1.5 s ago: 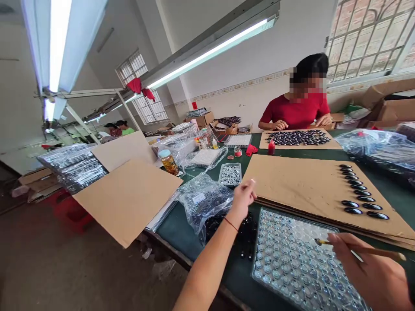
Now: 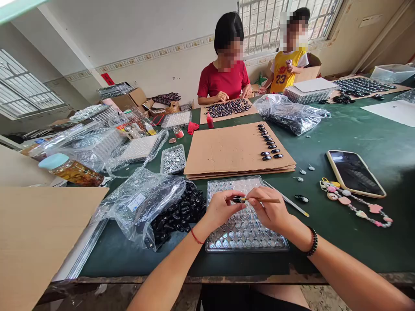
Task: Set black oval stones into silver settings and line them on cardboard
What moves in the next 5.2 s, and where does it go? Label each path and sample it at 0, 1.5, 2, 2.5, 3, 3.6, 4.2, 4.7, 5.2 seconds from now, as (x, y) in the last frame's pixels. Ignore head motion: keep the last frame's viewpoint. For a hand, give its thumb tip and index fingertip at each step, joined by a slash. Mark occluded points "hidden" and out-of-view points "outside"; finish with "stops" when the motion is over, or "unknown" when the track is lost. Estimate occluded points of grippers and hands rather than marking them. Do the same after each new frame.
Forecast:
wooden picker stick: (263, 200) (249, 179) (264, 137) (259, 141) (270, 141) (268, 177) (274, 180) (257, 201) (269, 192)
black oval stone: (237, 200) (239, 193) (259, 143) (259, 149) (262, 150) stops
black oval stone: hidden hidden (210, 204) (206, 202) (217, 199) (226, 192) (226, 196) (231, 201) (224, 193)
left hand: (247, 204)/(246, 197) (246, 203)/(245, 190) (213, 195)/(207, 185) (209, 189)/(208, 190) (223, 191)/(223, 191) (228, 186)/(227, 184) (240, 194)/(237, 200) (241, 198)/(244, 202) (236, 189)/(237, 188)
right hand: (251, 198)/(249, 203) (245, 192)/(241, 187) (265, 142)/(262, 141) (263, 147)/(262, 147) (263, 141)/(264, 145) (262, 177)/(262, 188) (263, 180)/(261, 187) (247, 201)/(246, 204) (255, 190)/(252, 196)

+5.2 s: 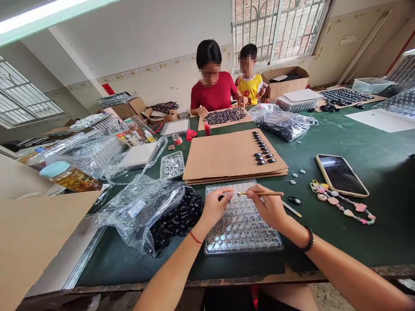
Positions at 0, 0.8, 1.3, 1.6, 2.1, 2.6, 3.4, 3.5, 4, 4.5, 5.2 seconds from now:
wooden picker stick: (263, 194) (280, 188) (260, 204) (260, 206) (260, 203) (249, 188) (251, 198) (251, 199) (247, 197) (259, 141) (253, 145)
black oval stone: (222, 197) (230, 201) (236, 204) (236, 205) (232, 205) (236, 203) (238, 199) (238, 199) (238, 200) (254, 149) (254, 152)
left hand: (232, 192)/(234, 192) (208, 176)/(208, 178) (246, 211)/(244, 202) (245, 210)/(244, 202) (244, 209)/(246, 207) (245, 206)/(245, 196) (241, 201)/(242, 210) (241, 201)/(242, 209) (237, 203)/(236, 209) (227, 194)/(229, 200) (223, 192)/(225, 196)
right hand: (250, 193)/(248, 198) (265, 187)/(261, 189) (250, 204)/(247, 207) (248, 206)/(247, 209) (249, 201)/(249, 210) (241, 201)/(243, 198) (248, 199)/(244, 199) (248, 200)/(243, 201) (244, 200)/(241, 201) (259, 148)/(256, 148) (255, 148)/(255, 149)

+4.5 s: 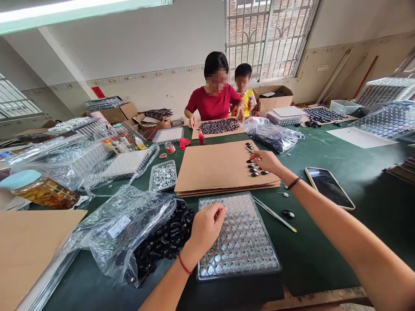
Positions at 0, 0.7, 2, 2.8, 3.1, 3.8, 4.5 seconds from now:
wooden picker stick: (254, 154) (248, 157) (254, 214) (268, 201) (278, 200) (273, 201) (272, 204)
left hand: (224, 209)/(226, 215) (220, 207)/(221, 211) (230, 213)/(230, 228) (229, 210)/(226, 205) (169, 180)/(166, 171) (188, 208)/(189, 208) (184, 211)/(187, 206)
right hand: (255, 161)/(251, 160) (250, 160)/(250, 161) (246, 213)/(243, 221) (262, 199)/(254, 203) (270, 198)/(261, 201) (267, 200)/(257, 202) (265, 202)/(256, 206)

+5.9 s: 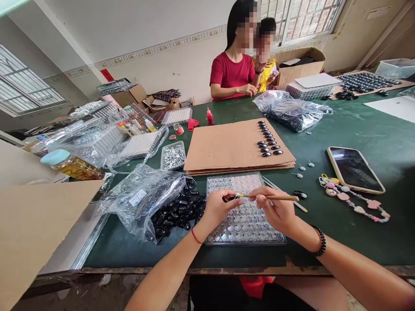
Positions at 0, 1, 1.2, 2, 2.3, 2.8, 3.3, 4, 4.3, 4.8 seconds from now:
wooden picker stick: (271, 197) (255, 200) (261, 174) (274, 134) (260, 128) (258, 134) (252, 162) (254, 175) (250, 180) (250, 179)
black oval stone: (230, 198) (232, 196) (236, 198) (259, 145) (259, 136) stops
black oval stone: hidden hidden hidden (221, 198) (221, 197) (218, 199) (219, 200) (225, 189) stops
left hand: (245, 201)/(239, 200) (242, 198)/(241, 194) (244, 201)/(243, 196) (225, 192)/(224, 183) (224, 195)/(223, 183) (219, 196)/(217, 187) (221, 197)/(217, 188) (226, 191)/(228, 181) (229, 194)/(229, 184) (230, 194)/(230, 185)
right hand: (259, 197)/(251, 199) (246, 199)/(245, 203) (255, 174)/(253, 189) (261, 146)/(258, 145) (263, 135)/(260, 135) (262, 136)/(260, 137) (256, 162)/(250, 161) (257, 175)/(248, 172) (256, 177)/(246, 176) (256, 177)/(247, 176)

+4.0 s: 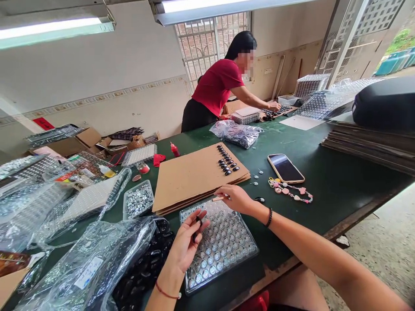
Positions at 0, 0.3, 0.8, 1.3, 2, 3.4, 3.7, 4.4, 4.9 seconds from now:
wooden picker stick: (221, 198) (219, 203) (219, 203) (219, 204) (221, 205) (214, 222) (224, 202) (229, 195) (235, 200)
black oval stone: (198, 221) (199, 222) (199, 222) (199, 220) (201, 220) (199, 227) (193, 226) (201, 225) (207, 225)
left hand: (200, 223)/(200, 211) (203, 225)/(202, 214) (203, 225)/(203, 215) (201, 222)/(201, 212) (204, 224)/(204, 216) (207, 221)/(209, 228) (204, 218)/(205, 216) (150, 197)/(143, 195) (219, 223)/(218, 226)
right hand: (223, 197)/(216, 197) (223, 199)/(215, 201) (223, 199)/(216, 201) (224, 200)/(216, 203) (223, 202)/(216, 203) (211, 223)/(214, 226) (217, 204)/(216, 212) (225, 194)/(220, 205) (226, 202)/(221, 210)

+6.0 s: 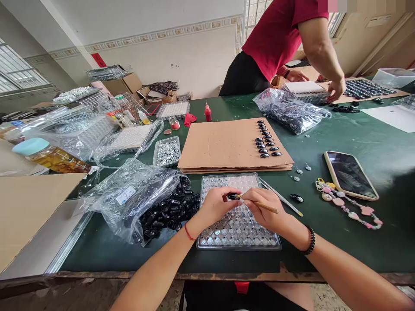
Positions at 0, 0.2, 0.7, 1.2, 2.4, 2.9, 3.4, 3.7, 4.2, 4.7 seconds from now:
wooden picker stick: (259, 203) (254, 204) (253, 172) (242, 177) (255, 172) (258, 168) (268, 151) (263, 121) (256, 128) (260, 143)
black oval stone: (233, 196) (231, 193) (234, 192) (233, 194) (240, 183) (243, 178) (252, 163) (257, 130) (256, 134) hidden
black oval stone: hidden hidden hidden hidden (207, 191) (216, 191) (222, 186) (227, 191) (227, 190) (214, 179)
left hand: (242, 202)/(243, 193) (240, 196)/(241, 193) (242, 197)/(239, 190) (241, 198)/(241, 185) (212, 180)/(210, 174) (222, 183)/(222, 180) (229, 187)/(226, 182) (232, 191)/(230, 187) (232, 191)/(230, 188) (216, 176)/(216, 177)
right hand: (246, 201)/(243, 204) (242, 202)/(239, 204) (247, 178)/(248, 184) (237, 194)/(232, 183) (244, 183)/(243, 181) (246, 179)/(245, 177) (257, 162)/(255, 161) (263, 130)/(260, 129) (258, 133)/(257, 134) (257, 141)/(248, 154)

